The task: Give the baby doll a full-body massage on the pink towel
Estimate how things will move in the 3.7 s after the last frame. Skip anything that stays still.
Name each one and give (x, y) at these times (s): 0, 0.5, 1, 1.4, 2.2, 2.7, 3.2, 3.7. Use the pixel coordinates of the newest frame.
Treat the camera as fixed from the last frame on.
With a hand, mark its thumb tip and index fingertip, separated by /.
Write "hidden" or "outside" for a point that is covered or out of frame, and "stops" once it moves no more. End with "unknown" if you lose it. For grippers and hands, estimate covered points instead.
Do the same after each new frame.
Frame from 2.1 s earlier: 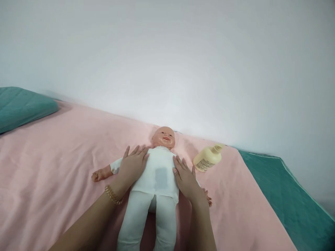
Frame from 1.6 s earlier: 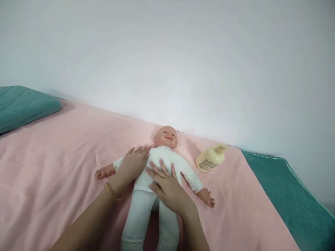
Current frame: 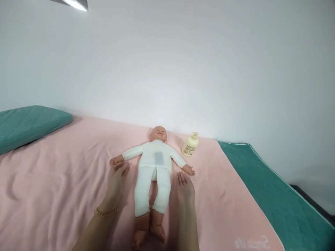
left hand: (124, 166)/(126, 163) (117, 148)/(117, 150) (122, 143)/(115, 142) (145, 148)/(143, 143) (155, 160)/(159, 154) (138, 146)/(134, 141) (116, 147)/(119, 148) (148, 151)/(147, 146)

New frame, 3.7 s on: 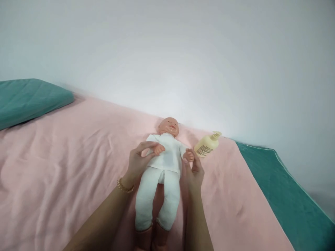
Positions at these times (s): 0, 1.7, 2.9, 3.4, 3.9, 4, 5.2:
left hand: (157, 151)/(155, 144) (121, 138)/(122, 136) (162, 162)/(166, 159) unknown
right hand: (186, 159)/(191, 150) (210, 162)/(209, 159) (175, 165)/(173, 157) (210, 161)/(210, 159) (209, 162)/(208, 162) (207, 161)/(210, 159) (174, 165)/(170, 155)

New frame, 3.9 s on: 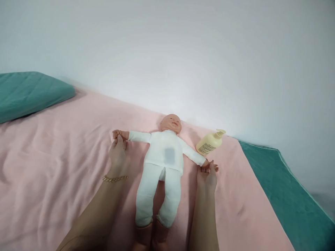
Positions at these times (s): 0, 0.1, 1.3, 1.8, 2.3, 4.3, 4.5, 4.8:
right hand: (211, 161)/(211, 160) (209, 160)/(213, 157) (176, 162)/(173, 152) (208, 159)/(213, 155) (211, 160)/(212, 160) (211, 161)/(208, 159) (213, 161)/(210, 158) (189, 159)/(195, 151)

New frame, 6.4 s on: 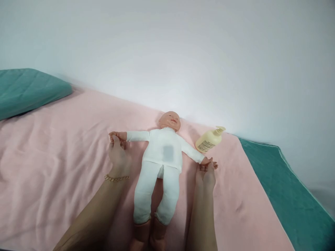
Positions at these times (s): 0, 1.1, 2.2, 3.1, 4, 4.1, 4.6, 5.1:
right hand: (212, 160)/(211, 157) (173, 160)/(170, 154) (210, 158)/(210, 156) (192, 127)/(195, 125) (187, 127)/(187, 126) (188, 128)/(187, 126) (192, 162)/(197, 153) (183, 175)/(189, 164)

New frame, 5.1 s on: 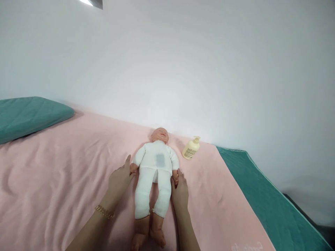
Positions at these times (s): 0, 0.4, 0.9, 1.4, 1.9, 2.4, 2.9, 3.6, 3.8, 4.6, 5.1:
left hand: (133, 169)/(128, 156) (138, 152)/(129, 139) (149, 131)/(147, 134) (148, 132)/(146, 134) (147, 137)/(141, 130) (131, 166)/(129, 165) (134, 161)/(128, 153) (140, 127)/(137, 125) (146, 127)/(145, 130) (149, 132)/(147, 131) (134, 155)/(125, 148)
right hand: (173, 177)/(177, 168) (182, 166)/(184, 160) (178, 138)/(176, 137) unknown

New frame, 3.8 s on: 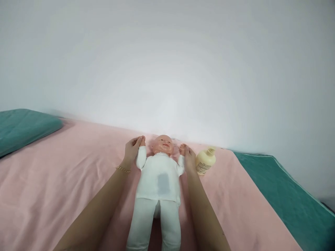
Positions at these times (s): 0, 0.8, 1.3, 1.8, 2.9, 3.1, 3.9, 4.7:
left hand: (143, 137)/(143, 140) (146, 144)/(145, 142) (125, 182)/(115, 169) (126, 204)/(127, 200) (142, 141)/(142, 145) (144, 143)/(145, 147) (135, 159)/(132, 148) (128, 203)/(129, 188)
right hand: (186, 145)/(180, 146) (181, 152)/(183, 148) (185, 196)/(189, 180) (185, 207)/(188, 190) (184, 147)/(179, 150) (182, 148)/(179, 151) (181, 165)/(187, 152) (179, 209)/(186, 187)

